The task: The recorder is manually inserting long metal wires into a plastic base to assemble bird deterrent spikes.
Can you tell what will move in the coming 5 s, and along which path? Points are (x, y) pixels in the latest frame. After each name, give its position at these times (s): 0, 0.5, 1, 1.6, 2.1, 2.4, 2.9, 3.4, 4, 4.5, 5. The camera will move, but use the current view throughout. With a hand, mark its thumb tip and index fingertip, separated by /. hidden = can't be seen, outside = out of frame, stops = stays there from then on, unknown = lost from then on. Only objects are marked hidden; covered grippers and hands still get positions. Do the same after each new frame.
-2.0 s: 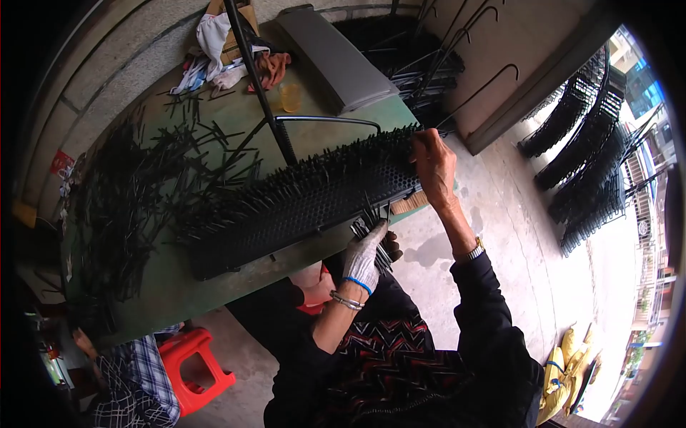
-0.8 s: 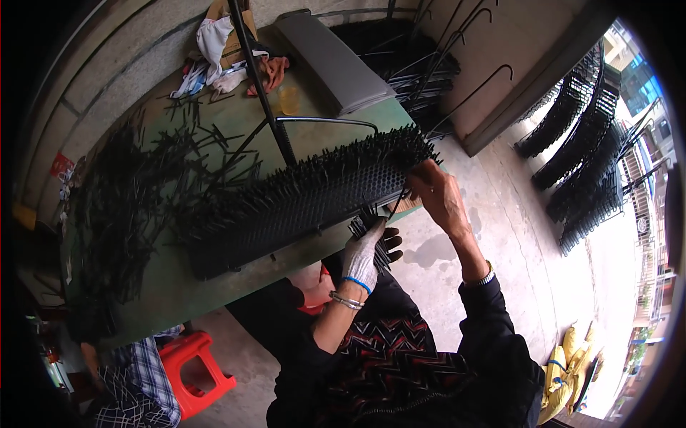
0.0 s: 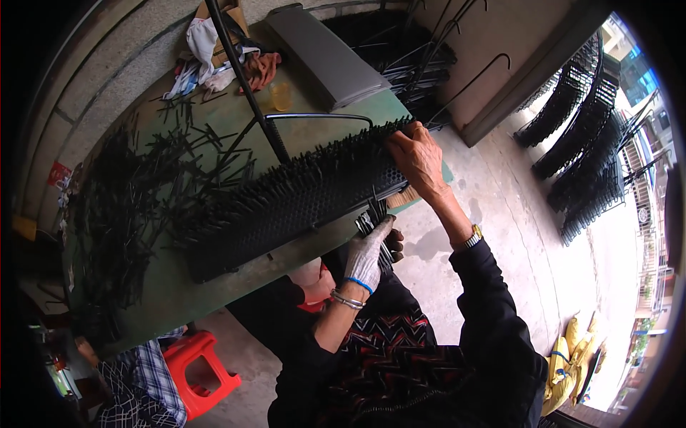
thin black rod: hidden (410, 175) (412, 141) hidden hidden hidden hidden hidden hidden hidden hidden
thin black rod: hidden hidden hidden hidden (387, 210) (397, 195) (416, 149) (416, 145) (417, 138) (410, 132) (418, 134)
left hand: (389, 219)/(393, 225) (394, 228)/(398, 229) (378, 215)/(382, 219) (382, 217)/(386, 219) (388, 222)/(391, 222) (374, 212)/(379, 211) (371, 215)/(378, 214) (370, 215)/(378, 216) (374, 217)/(381, 219) stops
right hand: (393, 144)/(393, 135) (411, 162)/(412, 161) (416, 143)/(418, 139) (393, 174)/(398, 174) (393, 201)/(391, 203) (418, 175)/(415, 173) (421, 147)/(423, 144) (417, 148)/(420, 146) (419, 143)/(422, 142) (413, 141)/(413, 138) (421, 139)/(424, 138)

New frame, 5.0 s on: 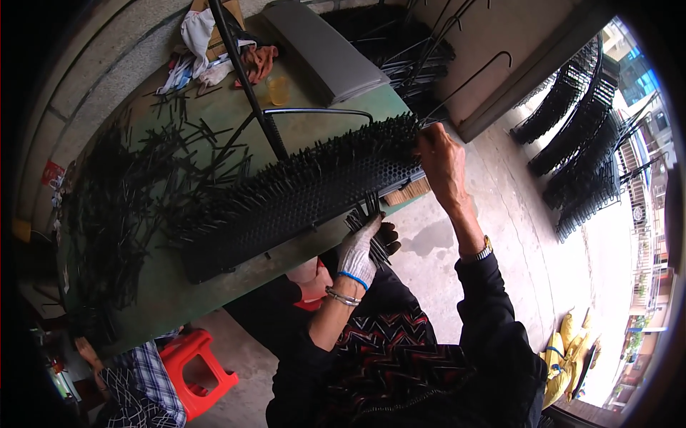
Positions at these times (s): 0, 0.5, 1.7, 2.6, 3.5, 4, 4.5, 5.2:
left hand: (377, 215)/(381, 217) (379, 217)/(385, 218) (389, 219)/(391, 219) (371, 212)/(375, 212) (374, 213)/(380, 214) (379, 217)/(388, 217) (381, 217)/(385, 216) (387, 212)/(396, 211)
right hand: (423, 136)/(426, 135) (419, 135)/(422, 136) (395, 201)/(393, 194) (413, 140)/(412, 135) (393, 144)/(395, 137) (383, 199)/(382, 199) (386, 201)/(383, 198) (402, 197)/(403, 193)

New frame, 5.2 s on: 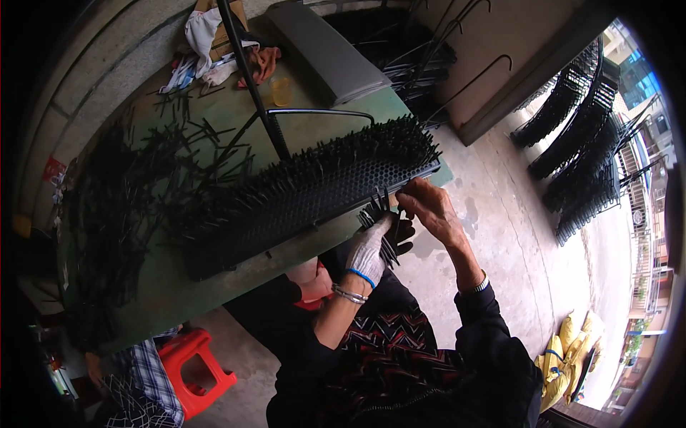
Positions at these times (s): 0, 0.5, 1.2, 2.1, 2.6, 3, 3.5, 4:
bundle of thin black rods: (381, 225) (368, 224) (372, 227) (366, 227) (367, 230) (370, 230) stops
thin black rod: hidden hidden (380, 206) (392, 208) (420, 145) (420, 146) (414, 136) hidden
left hand: (388, 212)/(397, 212) (373, 215)/(378, 216) (384, 220)/(385, 220) (376, 217)/(380, 216) (372, 217)/(377, 217) (376, 219)/(381, 222) (381, 220)/(386, 222) (383, 222)/(388, 225)
right hand: (403, 197)/(404, 194) (431, 148)/(433, 145) (390, 199)/(390, 199) (407, 185)/(406, 185) (424, 144)/(425, 142) (424, 146)/(425, 144) (408, 148)/(409, 143) (401, 164)/(404, 148)

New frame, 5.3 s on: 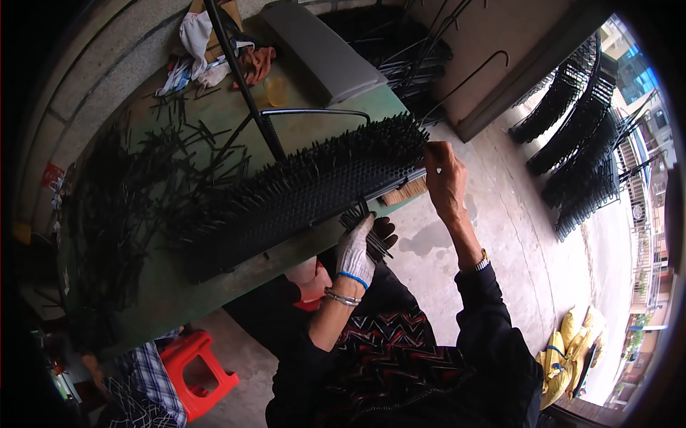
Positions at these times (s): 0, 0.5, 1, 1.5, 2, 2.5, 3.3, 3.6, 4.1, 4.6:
bundle of thin black rods: (364, 227) (369, 227) (373, 230) (376, 236) (378, 234) (376, 233) (365, 228) (361, 228) stops
thin black rod: hidden hidden hidden (388, 214) (392, 218) (397, 222) (409, 142) (403, 141) (395, 133) (391, 129)
left hand: (369, 215)/(375, 213) (376, 215)/(381, 218) (382, 222)/(386, 223) (388, 225)/(393, 226) (395, 225)/(400, 225) (393, 228)/(398, 226) (370, 212)/(379, 213) (365, 214)/(373, 212) stops
right hand: (428, 153)/(429, 148) (410, 159)/(410, 151) (411, 156)/(410, 147) (396, 206)/(393, 200) (401, 209)/(397, 208) (400, 206)/(397, 206) (408, 144)/(409, 138) (403, 143)/(406, 138) (398, 138)/(398, 133) (391, 144)/(388, 138)

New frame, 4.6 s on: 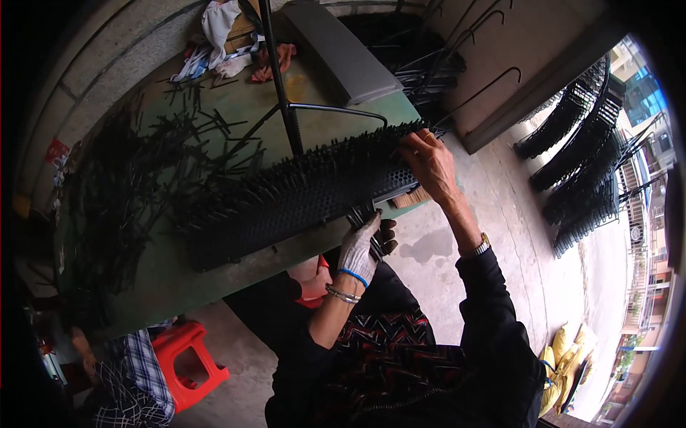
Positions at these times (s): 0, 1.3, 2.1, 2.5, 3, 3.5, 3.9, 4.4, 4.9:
bundle of thin black rods: (367, 225) (379, 225) (365, 229) (367, 226) (374, 224) (383, 227) (368, 227) (372, 224) (380, 223)
thin black rod: hidden (390, 209) (424, 183) (430, 160) (423, 149) hidden hidden hidden hidden
thin black rod: hidden hidden hidden hidden hidden (399, 215) (428, 180) (435, 161) (427, 155)
left hand: (376, 214)/(382, 215) (394, 219)/(399, 220) (376, 215)/(381, 214) (376, 217)/(382, 218) (383, 217)/(388, 219) (397, 226)/(399, 229) (378, 217)/(383, 216) (381, 220)/(387, 221) (389, 222)/(394, 222)
right hand: (407, 149)/(405, 143) (397, 199)/(396, 199) (446, 171)/(446, 168) (435, 160)/(435, 158) (416, 161)/(415, 152) (406, 206)/(404, 207) (451, 171)/(449, 166) (439, 164)/(438, 160) (423, 165)/(422, 159)

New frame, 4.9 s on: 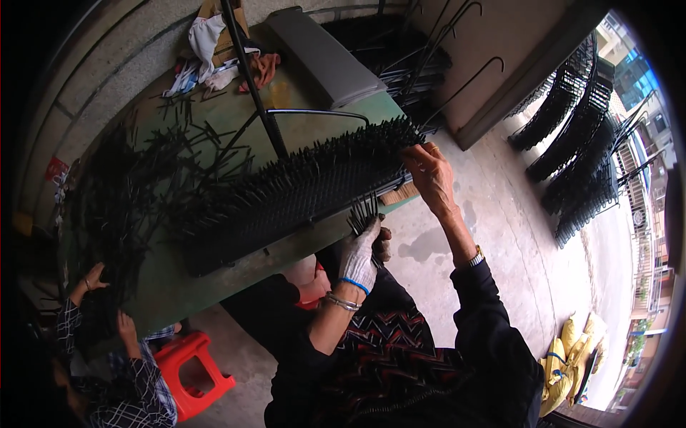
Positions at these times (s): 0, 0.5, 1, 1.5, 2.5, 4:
bundle of thin black rods: (367, 220) (369, 224) (365, 227) (372, 224) (369, 230) (355, 228)
thin black rod: hidden hidden (425, 167) (418, 147) hidden hidden
thin black rod: hidden hidden hidden hidden (378, 214) (393, 142)
left hand: (376, 218)/(381, 219) (380, 222)/(385, 224) (377, 223)/(384, 223) (384, 227)/(391, 227) (382, 231)/(391, 233) (357, 212)/(370, 211)
right hand: (406, 160)/(405, 153) (407, 171)/(410, 156) (435, 167)/(434, 162) (416, 157)/(414, 151) (386, 206)/(384, 205) (394, 142)/(394, 135)

